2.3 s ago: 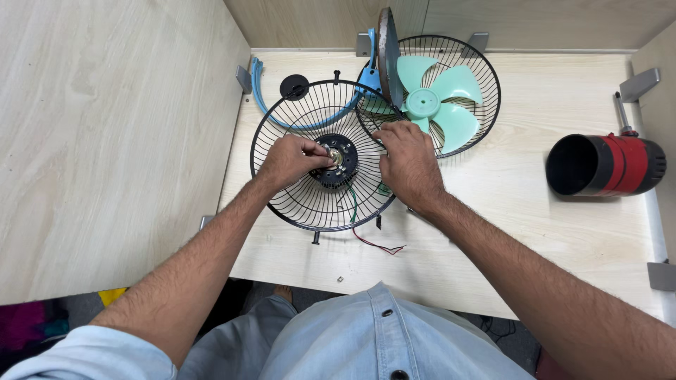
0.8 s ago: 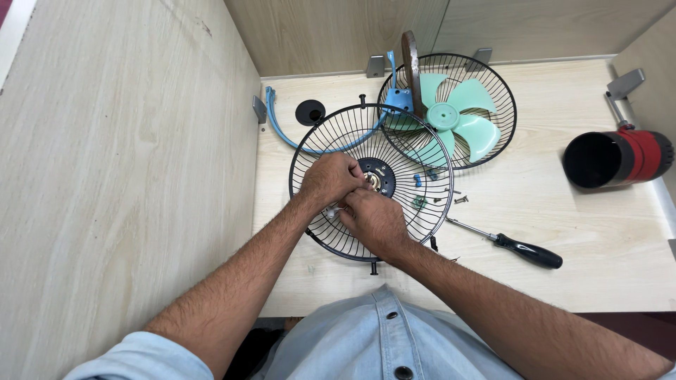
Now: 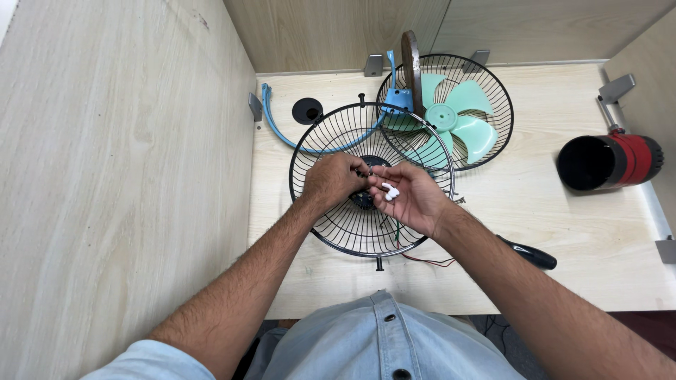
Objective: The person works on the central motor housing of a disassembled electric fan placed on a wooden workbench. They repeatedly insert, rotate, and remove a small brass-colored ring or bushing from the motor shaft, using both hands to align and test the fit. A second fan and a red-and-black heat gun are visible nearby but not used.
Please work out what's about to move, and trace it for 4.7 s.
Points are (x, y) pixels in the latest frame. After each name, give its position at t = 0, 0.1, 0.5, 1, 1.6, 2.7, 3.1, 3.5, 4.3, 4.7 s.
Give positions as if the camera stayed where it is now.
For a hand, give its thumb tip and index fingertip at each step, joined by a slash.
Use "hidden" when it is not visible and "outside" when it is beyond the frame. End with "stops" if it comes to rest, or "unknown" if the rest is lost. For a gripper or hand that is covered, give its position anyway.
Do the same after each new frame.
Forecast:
white earbud: (391, 192) (389, 190) (463, 179) (415, 184) (564, 280) hidden hidden hidden hidden hidden
small metal screw: hidden hidden hidden hidden hidden hidden hidden (436, 201) (421, 166) (391, 181)
right hand: (389, 168)/(373, 171) (391, 166)/(376, 170) (481, 123)/(462, 140) (412, 168)/(402, 155) (386, 189)/(386, 180) (443, 191)/(440, 189) (418, 193)/(429, 188) (440, 189)/(441, 190) (429, 172)/(433, 185) (395, 191)/(396, 180)

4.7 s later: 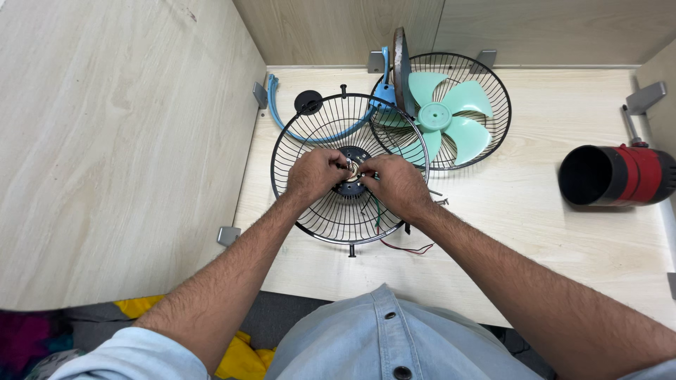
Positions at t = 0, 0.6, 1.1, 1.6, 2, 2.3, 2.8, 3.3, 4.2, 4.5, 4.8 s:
small metal screw: (360, 175) hidden hidden (357, 179) (362, 161) hidden hidden hidden hidden hidden hidden
left hand: (351, 175)/(344, 175) (351, 178)/(346, 178) (352, 179)/(345, 179) (354, 175)/(346, 171) (358, 178)/(354, 167) (366, 190)/(358, 174) stops

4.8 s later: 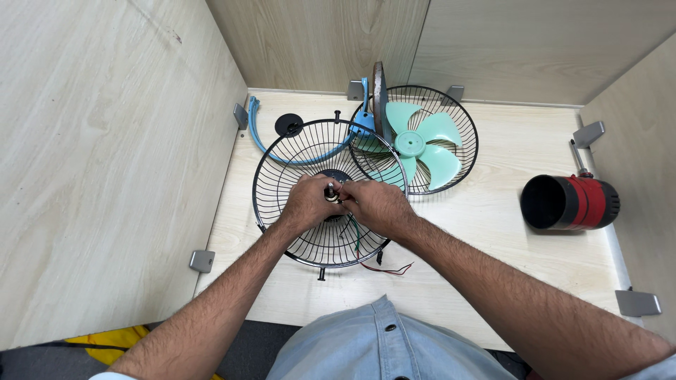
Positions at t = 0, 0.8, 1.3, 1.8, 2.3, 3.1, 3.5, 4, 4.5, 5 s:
black wire fan guard with motor: (331, 192) (334, 187) (334, 189) (335, 188) (341, 191) (397, 207) (401, 209) stops
left hand: (346, 213)/(337, 197) (352, 210)/(344, 195) (354, 211)/(342, 202) (350, 212)/(349, 190) (342, 194)/(339, 193) (403, 211)/(395, 205) (402, 215)/(399, 205) (401, 214)/(396, 205) (402, 215)/(398, 207) (404, 212)/(400, 208)
right hand: (344, 205)/(353, 203) (377, 198)/(389, 167) (392, 204)/(397, 182) (430, 221)/(438, 216) (400, 213)/(394, 222) (446, 208)/(454, 188) (428, 222)/(432, 207) (472, 228)/(483, 201) (409, 218)/(412, 207) (413, 218)/(413, 210)

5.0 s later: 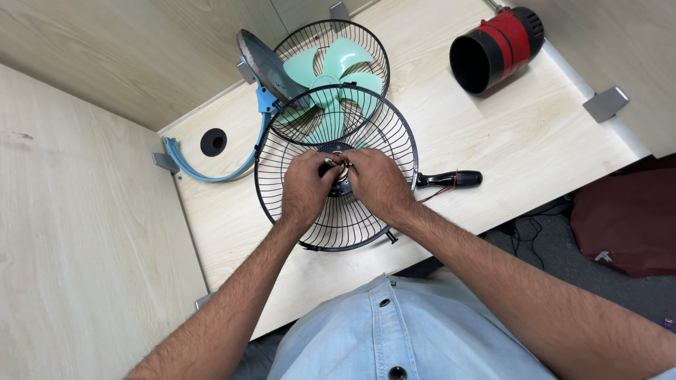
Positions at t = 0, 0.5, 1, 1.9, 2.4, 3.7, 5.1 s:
left hand: (339, 167)/(336, 165) (340, 165)/(336, 161) (339, 168)/(334, 164) (337, 174)/(328, 169) (336, 175)/(328, 169) (343, 181)/(332, 171) (344, 181)/(331, 170)

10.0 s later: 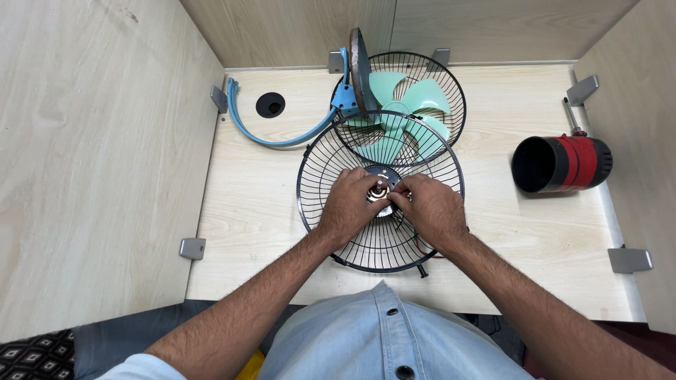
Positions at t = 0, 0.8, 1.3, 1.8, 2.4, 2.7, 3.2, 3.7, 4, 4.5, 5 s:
left hand: (390, 205)/(377, 188) (389, 203)/(379, 188) (394, 199)/(382, 190) (392, 199)/(386, 190) (389, 208)/(383, 165) (396, 219)/(383, 166) (400, 228)/(383, 165) stops

